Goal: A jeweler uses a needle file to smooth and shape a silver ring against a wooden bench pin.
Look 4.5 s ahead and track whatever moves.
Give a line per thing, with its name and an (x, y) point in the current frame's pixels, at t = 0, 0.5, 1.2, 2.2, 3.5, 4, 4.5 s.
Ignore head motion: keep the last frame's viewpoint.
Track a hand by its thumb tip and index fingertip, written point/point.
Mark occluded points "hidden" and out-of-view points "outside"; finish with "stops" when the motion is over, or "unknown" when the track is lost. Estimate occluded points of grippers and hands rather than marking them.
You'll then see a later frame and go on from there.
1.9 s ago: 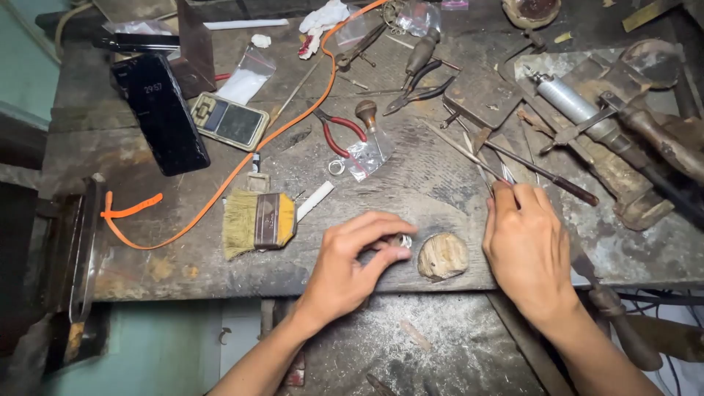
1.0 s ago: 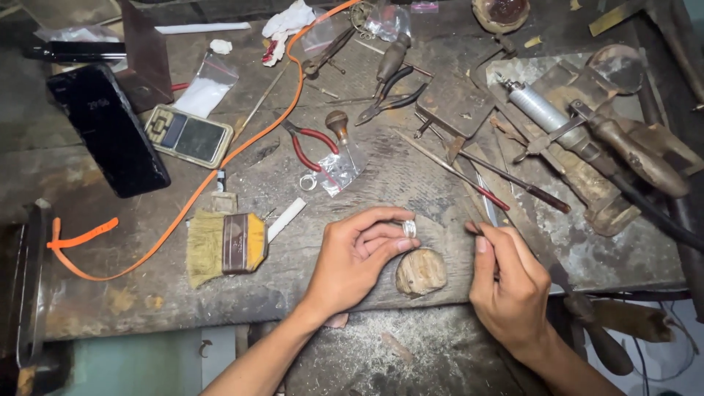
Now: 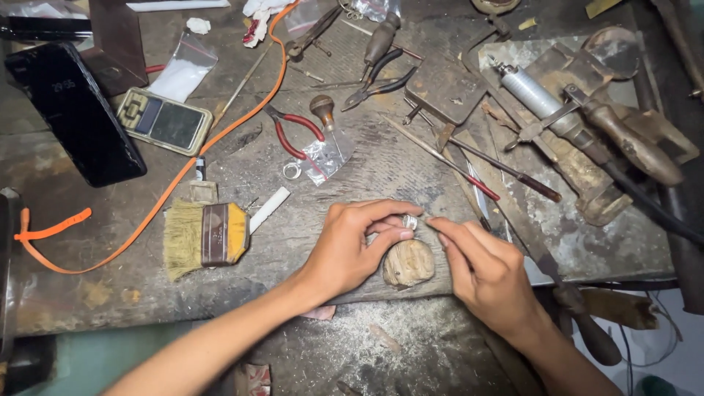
wide silver ring: (410, 222) (408, 223) (410, 224) (409, 225) (410, 223) (410, 224) (417, 235)
thin steel needle file: (431, 224) (432, 231) (427, 229) (427, 231) (427, 229) (429, 236) (469, 276)
left hand: (411, 230)/(421, 210) (410, 231)/(419, 212) (410, 229)/(419, 211) (410, 230)/(420, 214) (410, 229)/(419, 213) (409, 230)/(421, 213) (413, 246)/(424, 228)
right hand: (447, 240)/(431, 223) (447, 240)/(433, 227) (446, 236)/(428, 225) (446, 238)/(428, 226) (446, 235)/(429, 226) (446, 245)/(431, 232) (483, 300)/(474, 282)

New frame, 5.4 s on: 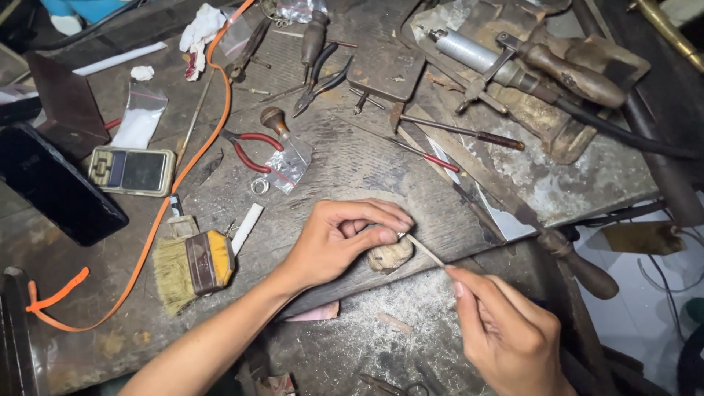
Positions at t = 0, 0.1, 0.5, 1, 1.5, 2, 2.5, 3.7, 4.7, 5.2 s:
thin steel needle file: (436, 260) (433, 262) (420, 264) (418, 258) (407, 238) (410, 244) (420, 265) (405, 239) (418, 262) (405, 237)
left hand: (396, 238)/(404, 230) (396, 238)/(406, 213) (391, 236)/(378, 192) (394, 238)/(383, 194) (393, 239)/(382, 195) (392, 238)/(382, 195) (391, 239)/(382, 195) (394, 242)/(383, 202) stops
right hand: (461, 283)/(447, 273) (462, 286)/(445, 276) (438, 286)/(427, 271) (433, 278)/(428, 263) (420, 259)/(415, 244) (423, 267)/(416, 252) (436, 285)/(432, 272) (419, 261)/(413, 247) (428, 291)/(426, 270) (419, 259)/(414, 244)

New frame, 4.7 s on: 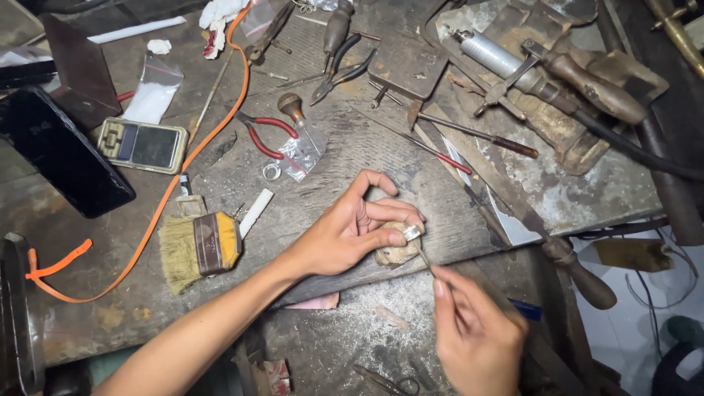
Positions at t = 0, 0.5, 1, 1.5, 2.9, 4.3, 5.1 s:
thin steel needle file: (426, 260) (416, 234) (427, 261) (423, 250) (420, 246) (415, 234) (420, 251)
left hand: (404, 238)/(397, 200) (404, 236)/(394, 202) (404, 235)/(392, 201) (403, 235)/(388, 200) (404, 235)/(388, 198) (402, 232)/(381, 203) (399, 229)/(368, 201)
right hand: (434, 289)/(433, 268) (427, 257)/(424, 242) (438, 284)/(437, 266) (437, 271)/(436, 256) (425, 267)/(423, 250) (428, 260)/(420, 244) (431, 275)/(429, 260)

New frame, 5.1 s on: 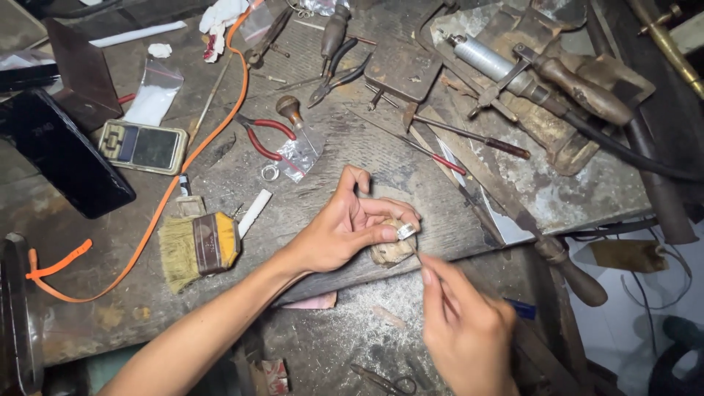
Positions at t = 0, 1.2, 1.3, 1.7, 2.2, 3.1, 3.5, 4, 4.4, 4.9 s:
thin steel needle file: (415, 251) (419, 251) (416, 243) (419, 255) (419, 247) (423, 264) (421, 271) (412, 241) (411, 237) (421, 270)
left hand: (394, 229)/(364, 202) (397, 231)/(366, 204) (397, 233)/(388, 202) (403, 241)/(409, 232) (402, 242)/(410, 233) (402, 240)/(403, 236) (402, 240)/(399, 235) (400, 239)/(399, 234) (399, 238)/(394, 237) (396, 232)/(377, 192)
right hand: (426, 274)/(423, 259) (427, 267)/(425, 256) (426, 259)/(423, 250) (447, 276)/(427, 261) (435, 268)/(431, 253) (436, 284)/(433, 270) (429, 292)/(425, 282) (421, 264)/(417, 246) (416, 264)/(417, 244) (431, 294)/(431, 277)

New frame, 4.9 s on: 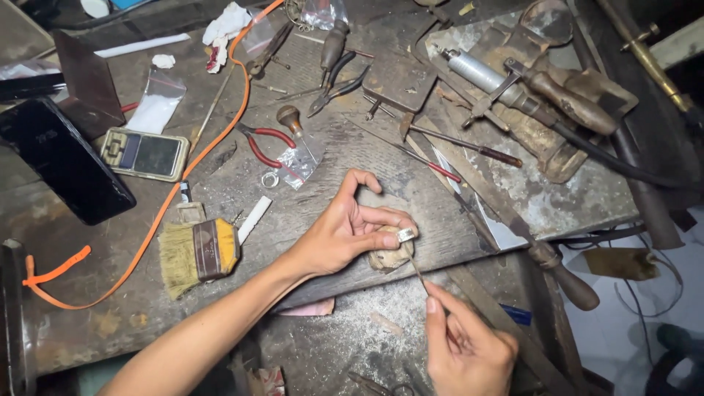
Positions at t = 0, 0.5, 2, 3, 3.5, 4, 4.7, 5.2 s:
thin steel needle file: (420, 277) (410, 242) (418, 275) (420, 272) (409, 243) (416, 264) (410, 243) (420, 275)
left hand: (395, 240)/(377, 201) (398, 242)/(369, 209) (398, 245)/(366, 211) (397, 243)/(365, 213) (398, 242)/(365, 213) (397, 245)/(369, 212) (400, 244)/(366, 215) (398, 245)/(367, 217)
right hand: (430, 301)/(430, 284) (414, 269)/(416, 250) (427, 298)/(427, 281) (428, 302)/(428, 281) (414, 272)/(415, 252) (424, 290)/(421, 271) (419, 275)/(419, 252) (428, 302)/(423, 277)

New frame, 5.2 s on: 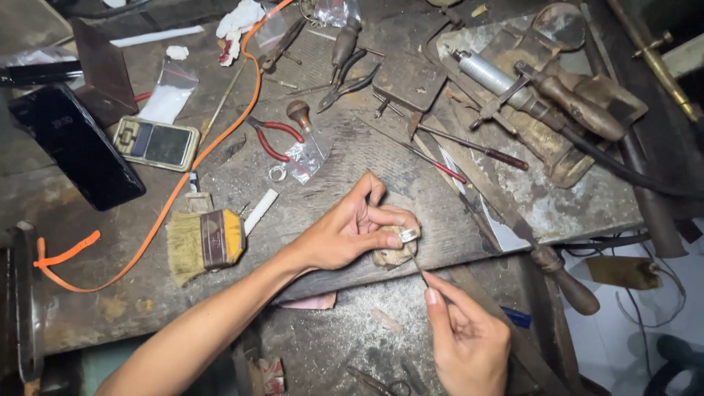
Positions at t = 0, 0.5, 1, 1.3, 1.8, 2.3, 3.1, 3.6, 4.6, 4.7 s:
thin steel needle file: (420, 271) (411, 234) (413, 248) (410, 236) (419, 269) (411, 237) (417, 263) (410, 238) (411, 235) (417, 262)
right hand: (428, 297)/(424, 274) (417, 263)/(417, 243) (422, 274)/(418, 257) (415, 268)/(416, 247) (426, 298)/(427, 279) (415, 267)/(416, 246) (424, 287)/(423, 268) (416, 265)/(414, 245) (419, 264)/(419, 245) (423, 288)/(424, 267)

